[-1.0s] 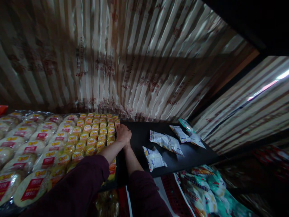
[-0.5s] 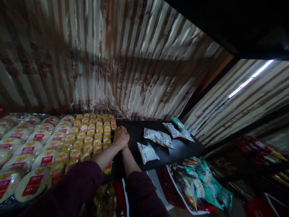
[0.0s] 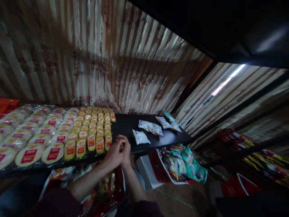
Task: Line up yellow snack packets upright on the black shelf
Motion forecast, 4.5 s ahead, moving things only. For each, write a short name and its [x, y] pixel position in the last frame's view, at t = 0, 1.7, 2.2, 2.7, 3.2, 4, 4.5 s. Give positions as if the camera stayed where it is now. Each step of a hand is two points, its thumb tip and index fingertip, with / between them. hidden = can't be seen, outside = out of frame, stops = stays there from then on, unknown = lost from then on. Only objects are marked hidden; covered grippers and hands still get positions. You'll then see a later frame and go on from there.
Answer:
yellow snack packet with red label: hidden [106, 167] [106, 171] [100, 179] [94, 181] [90, 185] [89, 187]
left hand: [121, 144]/[123, 139] [101, 174]/[103, 171] [103, 185]/[108, 182] [94, 186]/[94, 186] [90, 189]/[90, 183] [90, 193]/[93, 186] [89, 195]/[90, 186]
right hand: [120, 144]/[118, 138] [105, 176]/[106, 170] [108, 176]/[105, 179] [101, 188]/[104, 182] [96, 196]/[98, 187] [97, 198]/[98, 188] [97, 198]/[98, 190]

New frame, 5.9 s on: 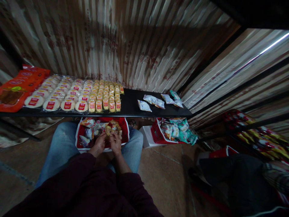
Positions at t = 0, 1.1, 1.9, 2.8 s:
yellow snack packet with red label: [109, 131] [113, 130] [120, 127] [131, 105]
left hand: [107, 135]/[107, 132] [110, 136]/[112, 129] [117, 131]/[118, 128] [128, 111]/[129, 107]
right hand: [111, 135]/[111, 133] [114, 134]/[113, 132] [121, 131]/[121, 129] [131, 110]/[133, 106]

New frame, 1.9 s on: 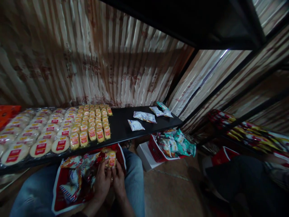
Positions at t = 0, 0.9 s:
yellow snack packet with red label: [112, 160] [121, 130]
left hand: [109, 167]/[109, 161] [118, 137]/[119, 132]
right hand: [113, 166]/[114, 160] [121, 135]/[122, 130]

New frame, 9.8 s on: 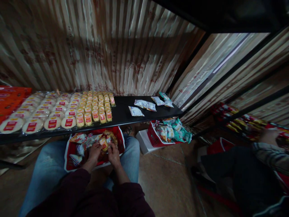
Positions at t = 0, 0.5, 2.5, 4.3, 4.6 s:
yellow snack packet with red label: [104, 144] [107, 143] [116, 135] [121, 128] [120, 122]
right hand: [109, 147]/[107, 144] [110, 147]/[110, 142] [119, 140]/[118, 138] [121, 133]/[121, 131] [122, 126]/[121, 124]

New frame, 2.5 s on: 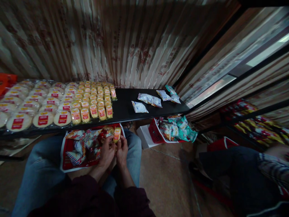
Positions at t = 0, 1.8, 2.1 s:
yellow snack packet with red label: [117, 134] [122, 128] [122, 120]
left hand: [115, 143]/[115, 138] [119, 134]/[120, 129] [120, 128]/[120, 122]
right hand: [120, 140]/[119, 137] [123, 134]/[123, 131] [124, 125]/[123, 123]

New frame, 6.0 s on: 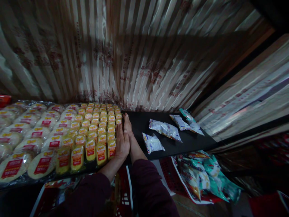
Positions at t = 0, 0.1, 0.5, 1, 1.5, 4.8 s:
left hand: [125, 131]/[123, 125] [125, 131]/[123, 124] [127, 133]/[123, 128] [125, 132]/[124, 127] [129, 140]/[128, 134] outside/[89, 205]
right hand: [126, 116]/[124, 113] [127, 118]/[125, 115] [131, 123]/[127, 120] [129, 119]/[124, 116] [132, 129]/[128, 125] outside/[94, 214]

